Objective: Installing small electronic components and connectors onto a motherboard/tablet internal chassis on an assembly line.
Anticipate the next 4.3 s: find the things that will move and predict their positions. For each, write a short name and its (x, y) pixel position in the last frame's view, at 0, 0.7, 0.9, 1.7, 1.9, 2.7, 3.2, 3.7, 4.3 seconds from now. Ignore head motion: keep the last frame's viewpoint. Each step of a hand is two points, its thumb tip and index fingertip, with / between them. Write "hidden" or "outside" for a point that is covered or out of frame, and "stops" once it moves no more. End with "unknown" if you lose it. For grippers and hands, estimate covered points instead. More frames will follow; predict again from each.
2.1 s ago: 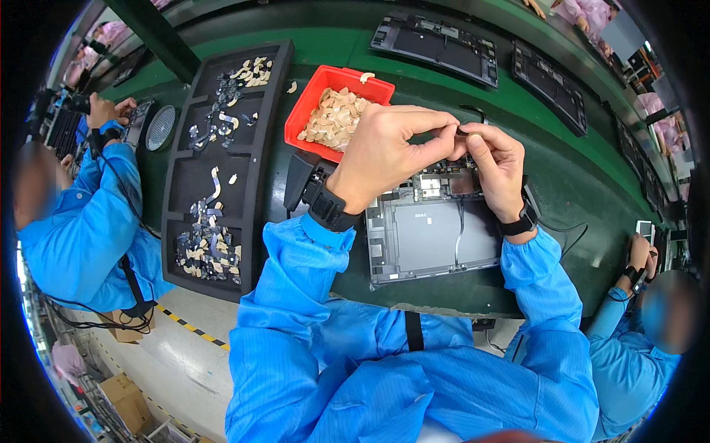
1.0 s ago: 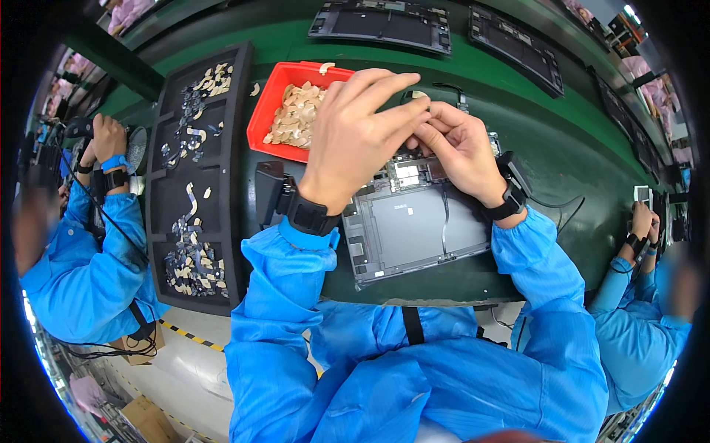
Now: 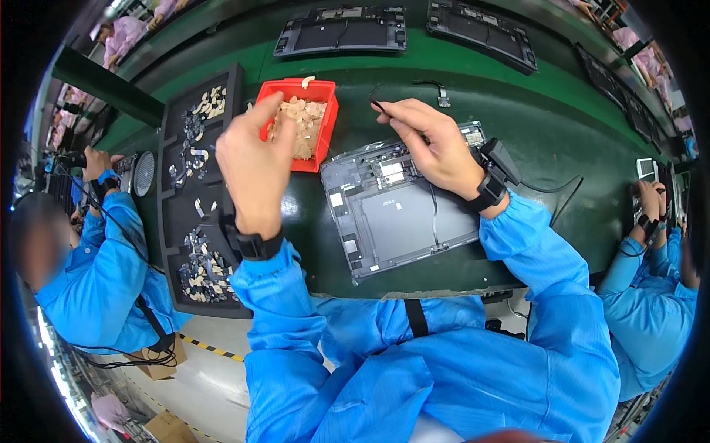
open tablet chassis: (404, 204) (404, 204) (416, 199) (406, 262) stops
small black flex cable: (379, 109) (509, 145) (525, 152) (459, 214) stops
left hand: (298, 109)/(286, 97) (502, 173)/(487, 156) (458, 175)/(460, 135) (434, 232)/(440, 209) stops
right hand: (397, 124)/(377, 104) (513, 149)/(502, 135) (530, 150)/(519, 144) (464, 205)/(464, 203) (463, 205)/(461, 204) stops

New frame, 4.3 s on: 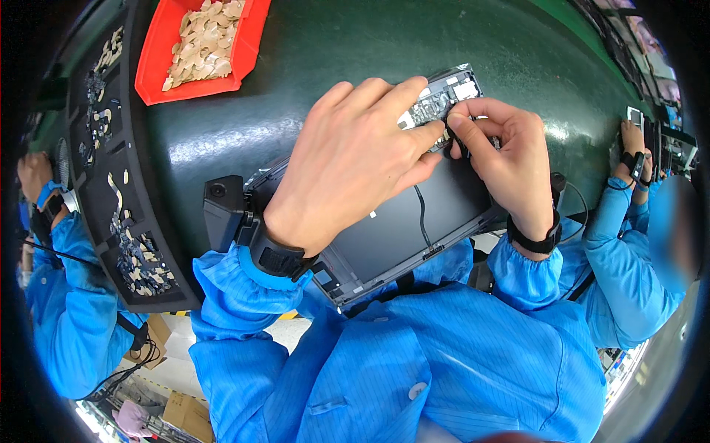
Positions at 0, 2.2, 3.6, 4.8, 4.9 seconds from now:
open tablet chassis: (379, 195) (441, 173) outside hidden hidden
open tablet chassis: outside outside outside outside (505, 37)
small black flex cable: (451, 131) (486, 131) hidden hidden hidden
small black flex cable: hidden hidden hidden (120, 231) (125, 212)
left hand: (422, 159)/(427, 128) (470, 162)/(478, 151) (419, 220)/(421, 184) (124, 229)/(109, 218) (126, 216)/(115, 206)
right hand: (456, 119)/(453, 124) (495, 132)/(482, 122) outside unknown

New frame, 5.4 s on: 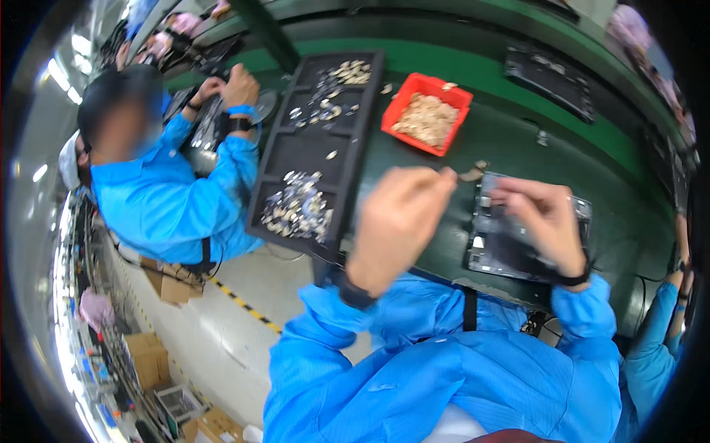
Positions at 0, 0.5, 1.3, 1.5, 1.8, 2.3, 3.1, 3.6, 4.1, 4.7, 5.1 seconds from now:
open tablet chassis: (526, 230) (526, 230) (526, 230) (526, 230) (526, 230) (526, 230) (526, 230) (526, 230) (518, 253) stops
small black flex cable: (470, 174) (495, 194) (499, 187) (497, 190) (493, 197) (498, 181) (501, 163) (603, 260) (560, 246) stops
left hand: (434, 191)/(438, 176) (472, 192)/(463, 158) (409, 219)/(412, 202) (486, 198)/(487, 183) (485, 198)/(486, 186) (494, 193)/(500, 177) (500, 184)/(499, 178) (564, 233)/(574, 216) (536, 246)/(552, 229) (534, 251)/(549, 232) (532, 252)/(549, 232)
right hand: (513, 192)/(502, 179) (507, 193)/(496, 178) (502, 190)/(496, 188) (500, 197)/(493, 189) (500, 203)/(491, 194) (502, 191)/(493, 182) (511, 194)/(511, 165) (608, 258)/(602, 252) (568, 248)/(567, 241) (563, 241)/(562, 242) (563, 241)/(562, 242)

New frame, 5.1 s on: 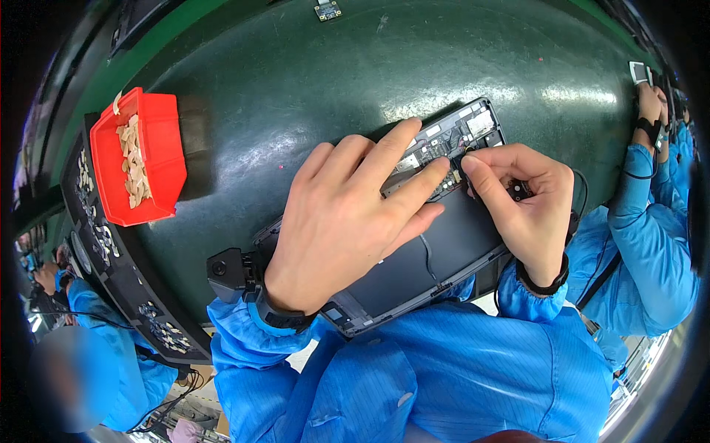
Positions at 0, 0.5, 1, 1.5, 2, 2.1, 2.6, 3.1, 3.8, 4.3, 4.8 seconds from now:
open tablet chassis: (394, 224) (393, 223) (390, 225) (392, 227) (392, 229) (391, 227) (409, 219) (415, 216) (408, 209) (383, 198) (385, 179)
small black flex cable: (464, 172) (463, 171) (462, 171) (462, 170) (464, 169) (469, 166) (513, 173) (509, 140) (495, 142) hidden hidden
left hand: (419, 209)/(435, 166) (418, 209)/(431, 171) (422, 208)/(432, 170) (425, 206)/(434, 170) (434, 188)/(441, 160) (432, 186)/(438, 158) (498, 194)/(502, 174) (483, 195)/(491, 181) (486, 196)/(488, 172) (467, 232)/(477, 179) (449, 291)/(446, 241)
right hand: (472, 164)/(470, 162) (470, 163)/(467, 163) (471, 162)/(468, 162) (467, 160)/(466, 159) (468, 148)/(464, 147) (477, 152)/(472, 146) (516, 146)/(516, 120) (524, 133)/(524, 117) (506, 144)/(499, 142) (508, 173)/(506, 163) (544, 157)/(535, 123)

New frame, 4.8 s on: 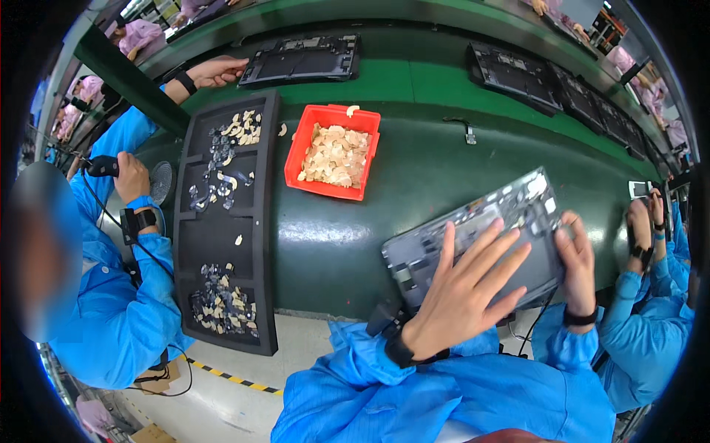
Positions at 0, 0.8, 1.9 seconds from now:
open tablet chassis: (475, 244) (509, 76) (472, 49)
left hand: (516, 290)/(523, 248) (447, 276)/(443, 251) (449, 272)/(446, 247)
right hand: (560, 233)/(556, 219) (525, 65)/(531, 71) (510, 58)/(508, 60)

